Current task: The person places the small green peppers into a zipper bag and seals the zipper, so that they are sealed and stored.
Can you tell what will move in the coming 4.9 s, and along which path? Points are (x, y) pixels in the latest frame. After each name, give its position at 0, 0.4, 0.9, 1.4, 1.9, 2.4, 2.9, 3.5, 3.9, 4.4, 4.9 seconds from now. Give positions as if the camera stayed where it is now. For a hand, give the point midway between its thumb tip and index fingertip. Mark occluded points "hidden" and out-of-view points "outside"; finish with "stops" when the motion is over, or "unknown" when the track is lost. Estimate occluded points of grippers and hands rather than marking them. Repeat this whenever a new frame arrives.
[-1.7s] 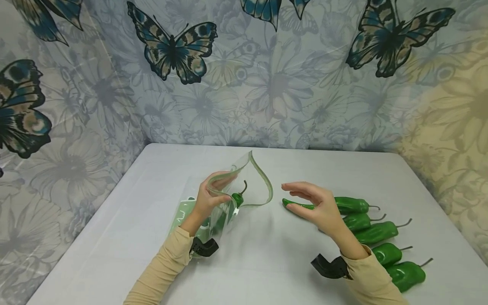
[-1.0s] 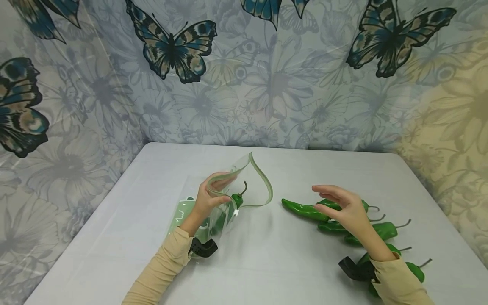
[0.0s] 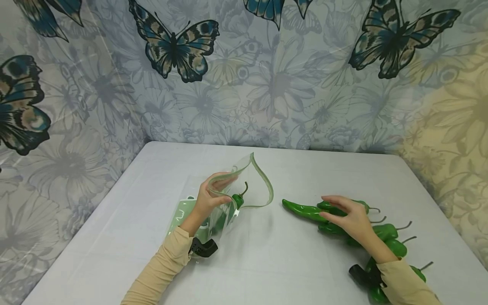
green pepper: (310, 212) (309, 212) (308, 209) (307, 211) (308, 210) (305, 209) (305, 210) (301, 204) (298, 203) (298, 197) (301, 192)
right hand: (330, 208) (327, 211) (325, 213) (327, 215) (327, 216) (326, 215) (327, 212) (326, 205) (327, 201) (329, 199) (331, 188)

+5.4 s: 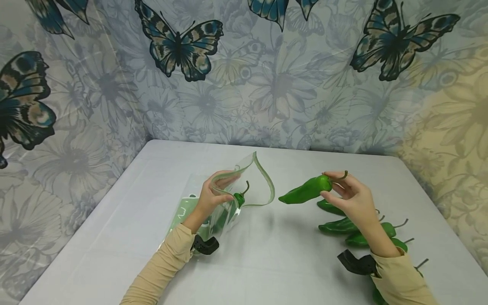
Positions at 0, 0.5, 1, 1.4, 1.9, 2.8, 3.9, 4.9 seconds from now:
green pepper: (307, 191) (308, 186) (302, 181) (294, 182) (284, 185) (270, 192) (263, 199) (253, 205)
right hand: (330, 185) (333, 177) (329, 174) (320, 175) (308, 176) (291, 183) (285, 192) (270, 202)

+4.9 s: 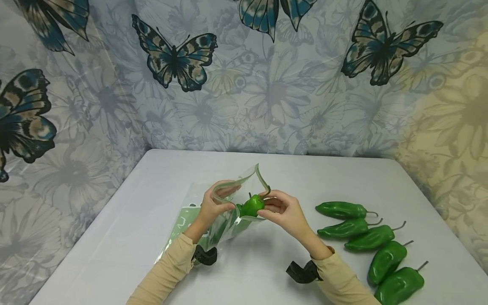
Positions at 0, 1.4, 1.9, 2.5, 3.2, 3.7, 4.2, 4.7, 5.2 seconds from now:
green pepper: (249, 210) (247, 217) (244, 220) (242, 220) (243, 220) (242, 222) (236, 225) stops
right hand: (266, 206) (264, 211) (262, 209) (262, 207) (269, 202) (268, 203) (261, 208) (263, 208) (279, 208)

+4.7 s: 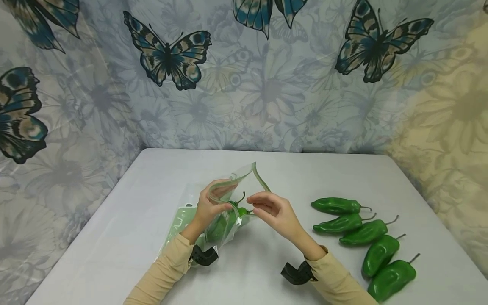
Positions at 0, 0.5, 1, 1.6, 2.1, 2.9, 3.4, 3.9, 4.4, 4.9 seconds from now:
right hand: (258, 205) (275, 205) (305, 198) (345, 190) (356, 186) (360, 193) (356, 201) stops

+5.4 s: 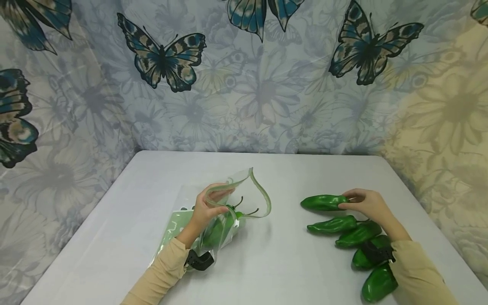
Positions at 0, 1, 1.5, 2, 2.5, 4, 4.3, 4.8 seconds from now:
green pepper: (326, 202) (326, 189) (317, 193) (313, 197) (311, 197) (307, 193) (311, 193) (306, 195)
right hand: (349, 201) (349, 190) (341, 192) (336, 195) (336, 196) (333, 187) (331, 187) (326, 189)

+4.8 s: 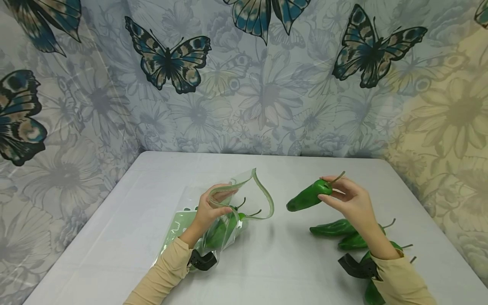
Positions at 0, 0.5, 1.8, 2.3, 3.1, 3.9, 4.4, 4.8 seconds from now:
green pepper: (310, 196) (305, 194) (281, 199) (271, 204) (266, 207) (261, 209) stops
right hand: (329, 191) (326, 186) (303, 191) (291, 195) (287, 198) (281, 205) (280, 206) (276, 208)

